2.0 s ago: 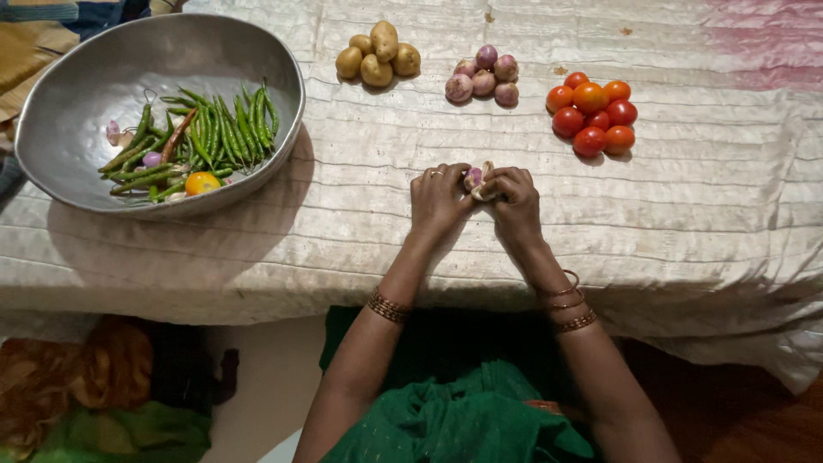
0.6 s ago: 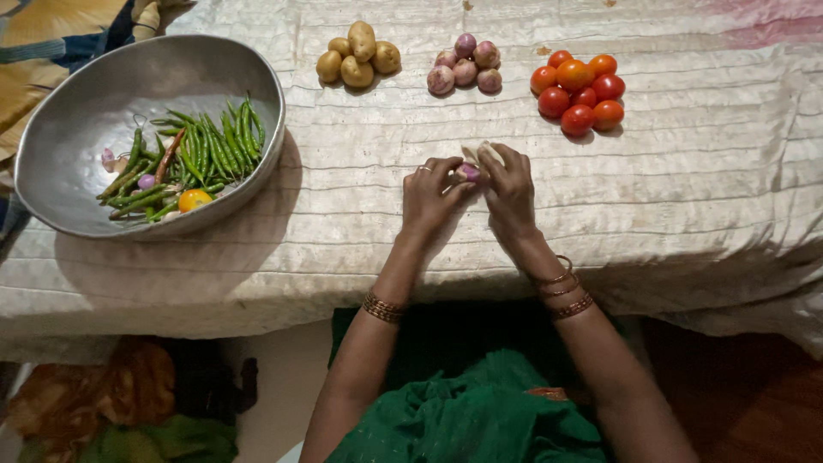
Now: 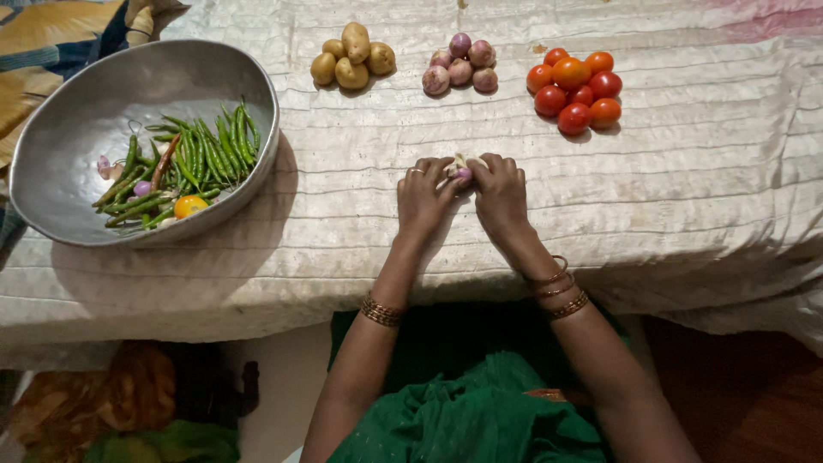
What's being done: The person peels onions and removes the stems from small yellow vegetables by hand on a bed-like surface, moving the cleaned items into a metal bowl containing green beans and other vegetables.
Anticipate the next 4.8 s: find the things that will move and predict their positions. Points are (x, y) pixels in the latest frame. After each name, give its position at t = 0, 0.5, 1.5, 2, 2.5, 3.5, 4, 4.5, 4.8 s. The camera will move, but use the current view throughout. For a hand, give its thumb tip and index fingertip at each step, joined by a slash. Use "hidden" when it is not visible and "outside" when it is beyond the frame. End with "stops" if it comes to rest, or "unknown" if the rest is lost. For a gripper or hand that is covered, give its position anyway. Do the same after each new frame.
small purple onion: (463, 174) (447, 170) (449, 172) (452, 177) (457, 108) (455, 103) (454, 102) (463, 101) (463, 101)
small off-white wiping cloth: (462, 162) (471, 154) (466, 163) (462, 166) (464, 174) (457, 189) (463, 197) (474, 194) (474, 192)
left hand: (467, 178)/(455, 163) (444, 165)/(442, 152) (461, 186)/(443, 161) (467, 191)/(450, 169) (466, 130)/(448, 93) (465, 117)/(452, 84) (471, 119)/(447, 82) (468, 124)/(441, 77) (474, 122)/(434, 72)
right hand: (474, 181)/(468, 163) (471, 181)/(474, 149) (471, 176)/(471, 149) (469, 182)/(463, 158) (475, 185)/(467, 164) (469, 218)/(464, 185) (475, 223)/(477, 179) (485, 202)/(495, 174) (478, 203)/(498, 167)

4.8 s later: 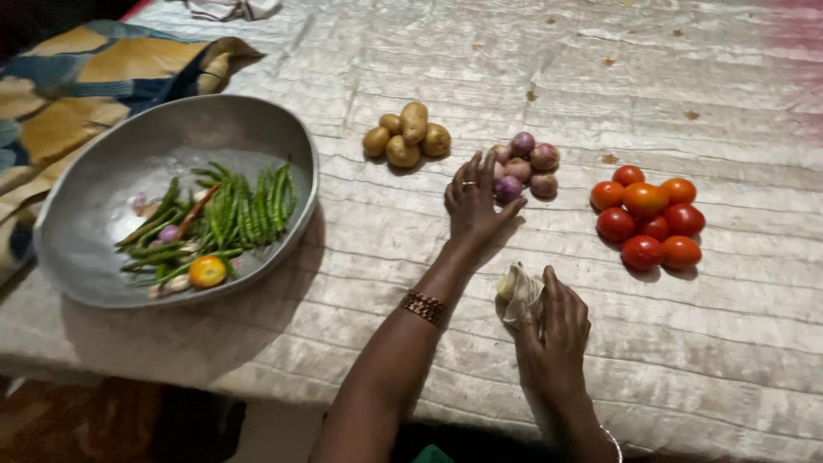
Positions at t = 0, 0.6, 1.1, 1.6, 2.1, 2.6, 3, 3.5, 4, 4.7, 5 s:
yellow-orange tomato: (207, 271) (207, 271) (289, 264) (381, 256) (484, 247) (522, 287) (527, 290) (533, 295) (525, 286) (535, 291) (539, 294)
small off-white wiping cloth: (518, 295) (500, 290) (514, 284) (524, 288) (529, 311) (529, 331) (527, 259) (540, 250) (526, 257) (509, 256) (511, 252)
left hand: (529, 210)/(493, 152) (499, 256)/(483, 218) (293, 218)/(279, 198) (252, 225)/(235, 197) (497, 227)/(482, 193) (532, 278)/(521, 241) (534, 277)/(526, 247) (536, 291)/(531, 245) (527, 275)/(520, 246) (517, 266)/(518, 240) (531, 284)/(532, 240)
right hand: (521, 309)/(550, 271) (505, 312)/(499, 277) (527, 304)/(524, 269) (538, 303)/(536, 270) (520, 332)/(522, 302) (538, 339)/(532, 330) (526, 280)/(519, 255) (548, 259)/(532, 237) (526, 269)/(523, 244) (509, 285)/(504, 257) (538, 252)/(527, 239)

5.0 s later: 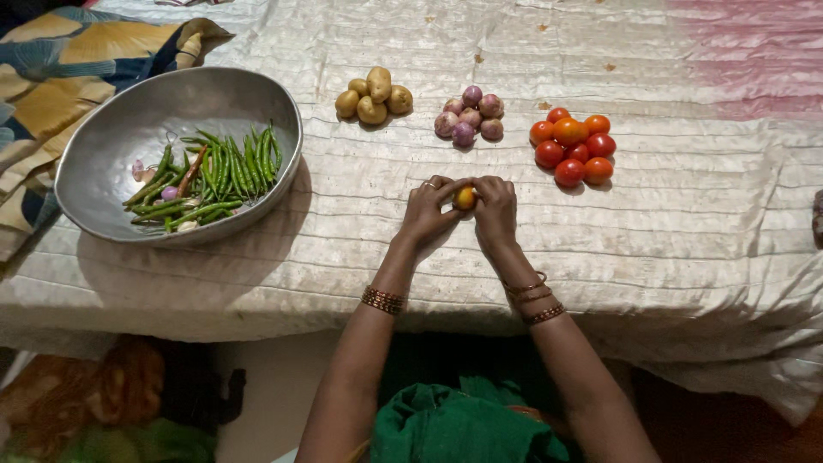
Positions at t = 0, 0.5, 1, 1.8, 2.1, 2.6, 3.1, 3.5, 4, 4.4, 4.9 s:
yellow-orange tomato: (465, 198) (463, 191) (461, 185) (460, 186) (461, 187) (461, 188) (455, 188) (459, 190) (457, 186) (451, 187) (461, 193)
small off-white wiping cloth: (452, 188) (455, 184) (478, 186) (473, 182) (446, 184) (474, 186) (463, 185) (474, 191) (467, 182) (459, 186) (472, 188)
left hand: (472, 216)/(471, 180) (463, 201)/(462, 175) (470, 199)/(456, 172) (468, 201)/(457, 173) (455, 198)/(452, 177) (470, 202)/(455, 177) (467, 201)/(454, 186) (467, 202)/(453, 178) (463, 206)/(454, 176) (464, 204)/(448, 181) (468, 210)/(459, 174)
right hand: (479, 196)/(469, 185) (459, 212)/(449, 188) (484, 189)/(471, 175) (475, 191)/(467, 170) (446, 210)/(440, 186) (478, 196)/(468, 174) (461, 200)/(457, 174) (474, 199)/(466, 179) (473, 193)/(461, 171) (461, 204)/(456, 179) (475, 197)/(465, 177)

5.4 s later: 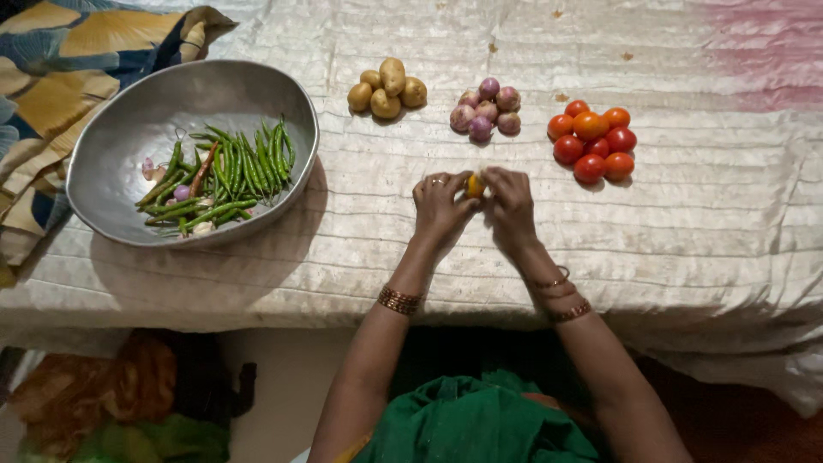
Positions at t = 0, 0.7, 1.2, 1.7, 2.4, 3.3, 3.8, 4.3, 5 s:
yellow-orange tomato: (475, 186) (481, 190) (479, 189) (477, 188) (475, 189) (473, 192) (470, 196) (466, 200) (463, 199)
small off-white wiping cloth: (484, 181) (496, 191) (468, 193) (489, 187) (487, 193) (484, 194) (464, 186) (484, 200) (475, 198)
right hand: (487, 199)/(482, 173) (498, 201)/(491, 179) (475, 214)/(468, 189) (497, 196)/(482, 172) (492, 200)/(483, 177) (489, 201)/(480, 180) (466, 216)/(461, 195) (486, 209)/(477, 185) (466, 215)/(467, 199)

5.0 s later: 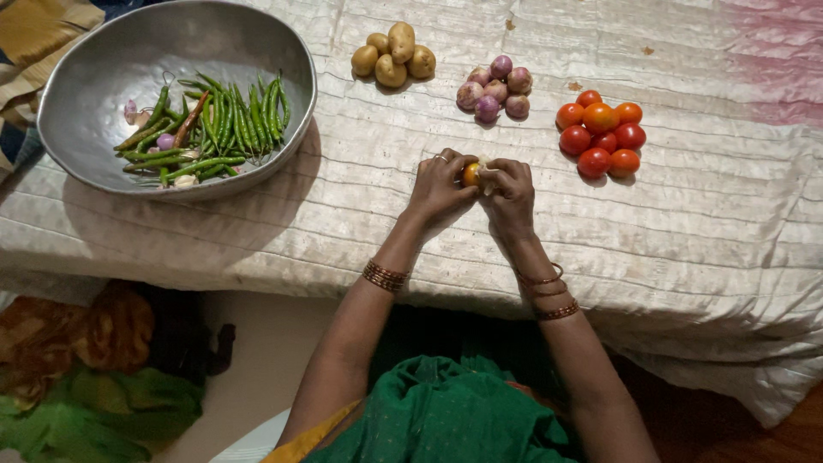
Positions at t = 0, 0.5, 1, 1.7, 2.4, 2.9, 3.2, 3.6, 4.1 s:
right hand: (473, 191)/(476, 174) (477, 190)/(477, 169) (484, 187)/(486, 173) (469, 192)/(477, 185) (494, 180)/(494, 170) (492, 186)/(485, 156) (490, 183)/(486, 158) (487, 183)/(482, 166) (467, 186)/(471, 185)

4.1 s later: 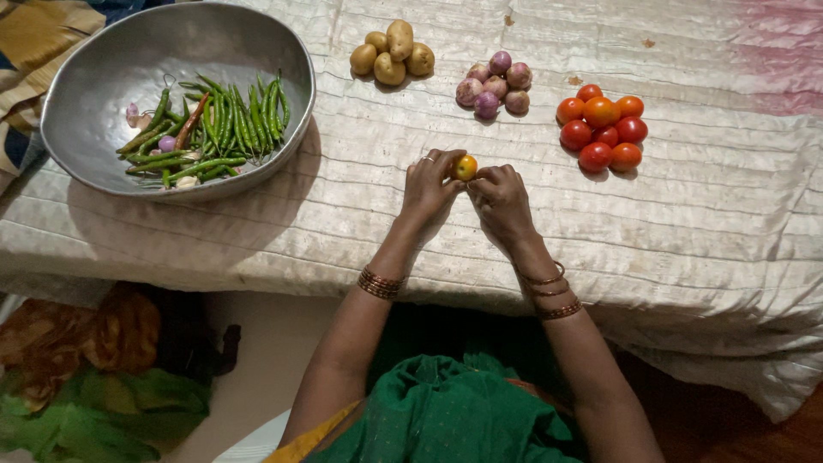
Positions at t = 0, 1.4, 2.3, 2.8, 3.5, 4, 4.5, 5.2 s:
yellow-orange tomato: (465, 167) (468, 170) (471, 170) (481, 172) (495, 174) (483, 173) (495, 179) (493, 175)
small off-white wiping cloth: hidden hidden (489, 187) (489, 187) (509, 171) (491, 170) (507, 178) (481, 170)
left hand: (467, 184)/(463, 154) (470, 187)/(466, 162) (481, 191)/(465, 159) (493, 191)/(487, 179) (504, 194)/(490, 167) (502, 191)/(486, 164) (489, 194)/(502, 162) (493, 189)/(486, 165)
right hand: (465, 190)/(469, 188) (473, 195)/(473, 191) (491, 195)/(484, 170) (496, 190)/(485, 167) (512, 178)/(506, 162) (491, 192)/(489, 165) (512, 186)/(500, 163) (482, 192)/(481, 172)

